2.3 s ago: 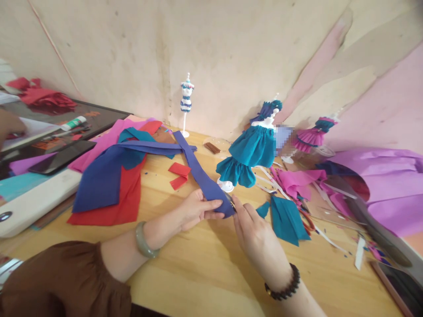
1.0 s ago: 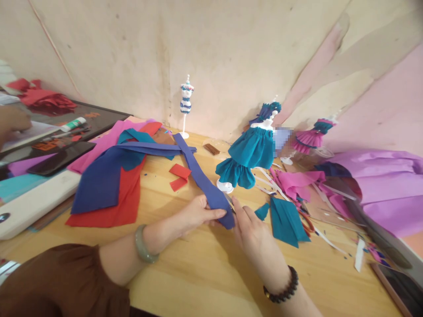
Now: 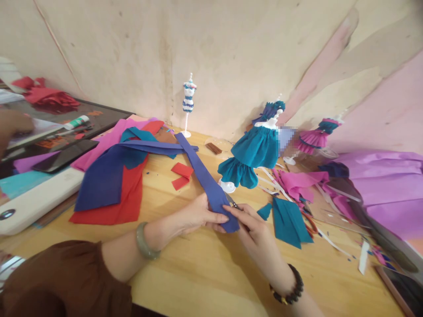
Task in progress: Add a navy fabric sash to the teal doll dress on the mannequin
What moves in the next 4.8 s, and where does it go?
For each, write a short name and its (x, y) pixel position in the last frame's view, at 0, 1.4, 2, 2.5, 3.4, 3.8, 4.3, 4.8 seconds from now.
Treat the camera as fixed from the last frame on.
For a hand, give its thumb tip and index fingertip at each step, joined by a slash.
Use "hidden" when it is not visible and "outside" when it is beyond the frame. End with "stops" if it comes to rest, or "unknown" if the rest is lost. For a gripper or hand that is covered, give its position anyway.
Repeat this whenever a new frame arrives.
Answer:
small metal thread snips: (234, 205) (237, 220) (240, 219) (242, 217) (239, 215) (237, 209) stops
left hand: (232, 219)/(229, 204) (211, 184)/(214, 186) (216, 195)/(214, 185) (220, 198)/(219, 190) (222, 200)/(221, 191) (223, 201)/(222, 192) stops
right hand: (236, 219)/(221, 208) (235, 221)/(223, 201) (238, 219)/(229, 202) (240, 219)/(232, 201) (240, 217)/(233, 197) (244, 223)/(232, 199) (244, 225)/(233, 197) (245, 226)/(232, 199)

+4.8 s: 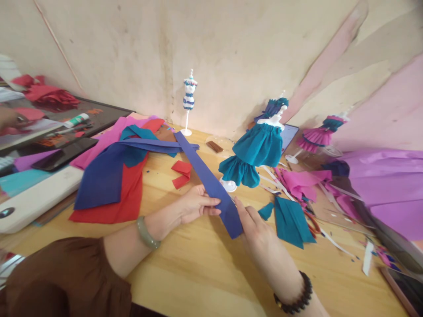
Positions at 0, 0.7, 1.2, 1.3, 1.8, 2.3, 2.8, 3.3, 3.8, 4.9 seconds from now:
long navy fabric strip: (210, 182) (212, 185) (215, 189) (215, 189) (215, 190) (217, 194) (218, 195) (215, 195) (216, 198) (219, 201)
left hand: (224, 202)/(223, 192) (228, 207)/(227, 196) (230, 212)/(230, 199) (231, 213)/(231, 198) (231, 215)/(231, 202) (234, 220)/(232, 210) (234, 222)/(233, 209) (223, 196)/(219, 197) (226, 204)/(223, 201) (228, 207)/(229, 199)
right hand: (246, 226)/(233, 198) (247, 226)/(233, 197) (247, 224)/(232, 195) (247, 223)/(232, 194) (244, 223)/(232, 194) (240, 219)/(231, 194) stops

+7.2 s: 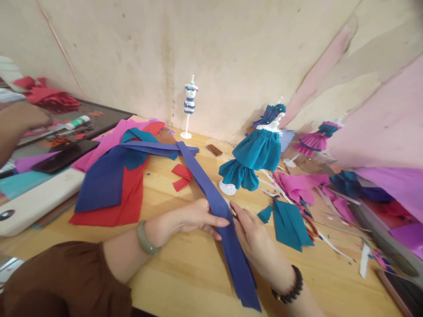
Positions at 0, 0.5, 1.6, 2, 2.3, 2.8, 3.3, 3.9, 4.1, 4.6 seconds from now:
long navy fabric strip: (222, 213) (218, 212) (220, 212) (221, 213) (221, 214) (222, 214) (223, 217) (224, 219) stops
left hand: (231, 221)/(232, 215) (220, 200)/(217, 203) (220, 202)/(219, 202) (222, 203)/(219, 201) (223, 205)/(219, 202) (224, 207)/(220, 202) (226, 210)/(224, 206) (224, 212)/(225, 205) (225, 213)/(226, 206) (227, 215)/(227, 209)

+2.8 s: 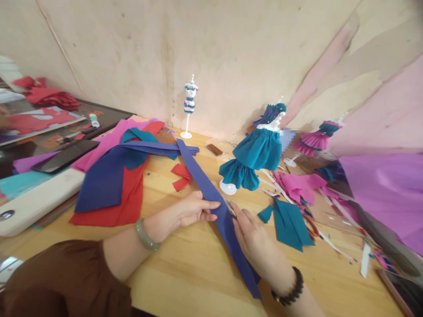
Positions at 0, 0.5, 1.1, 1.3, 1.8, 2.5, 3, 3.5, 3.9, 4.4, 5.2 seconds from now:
long navy fabric strip: (222, 214) (223, 217) (224, 219) (224, 220) (224, 222) (225, 225) (225, 226) (223, 226) (223, 228) (224, 230) (225, 232)
left hand: (224, 206)/(220, 202) (226, 209)/(225, 205) (224, 212)/(226, 205) (226, 213)/(227, 206) (227, 215)/(228, 209) (229, 218)/(228, 212) (233, 222)/(230, 216) (217, 194)/(216, 198) (219, 205)/(215, 200) (222, 208)/(220, 202) (220, 211)/(223, 205)

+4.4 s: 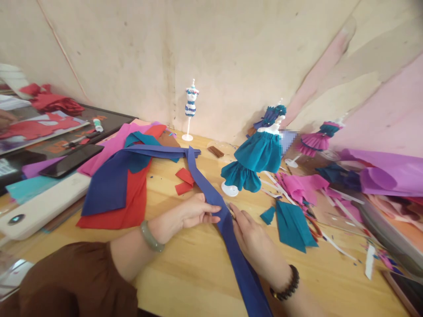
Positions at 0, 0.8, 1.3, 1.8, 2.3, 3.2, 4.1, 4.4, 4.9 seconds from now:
long navy fabric strip: (227, 232) (229, 234) (230, 237) (228, 237) (223, 238) (228, 240) (230, 242) stops
left hand: (225, 210)/(223, 204) (223, 213)/(226, 206) (227, 216)/(229, 208) (223, 206)/(222, 205) (213, 199)/(212, 195) (217, 198)/(216, 195) (217, 200)/(217, 194) stops

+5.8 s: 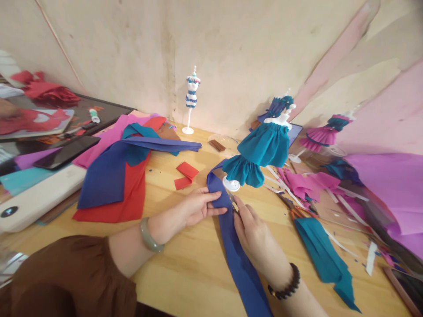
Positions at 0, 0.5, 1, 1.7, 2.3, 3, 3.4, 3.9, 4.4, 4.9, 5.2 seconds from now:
left hand: (223, 194)/(220, 191) (223, 195)/(224, 191) (223, 195)/(223, 192) (224, 196)/(225, 192) (226, 198)/(226, 192) (227, 199)/(228, 195) (227, 201)/(228, 195) (230, 202)/(230, 198) (231, 205)/(230, 199) (232, 206)/(231, 200) (223, 189)/(227, 193)

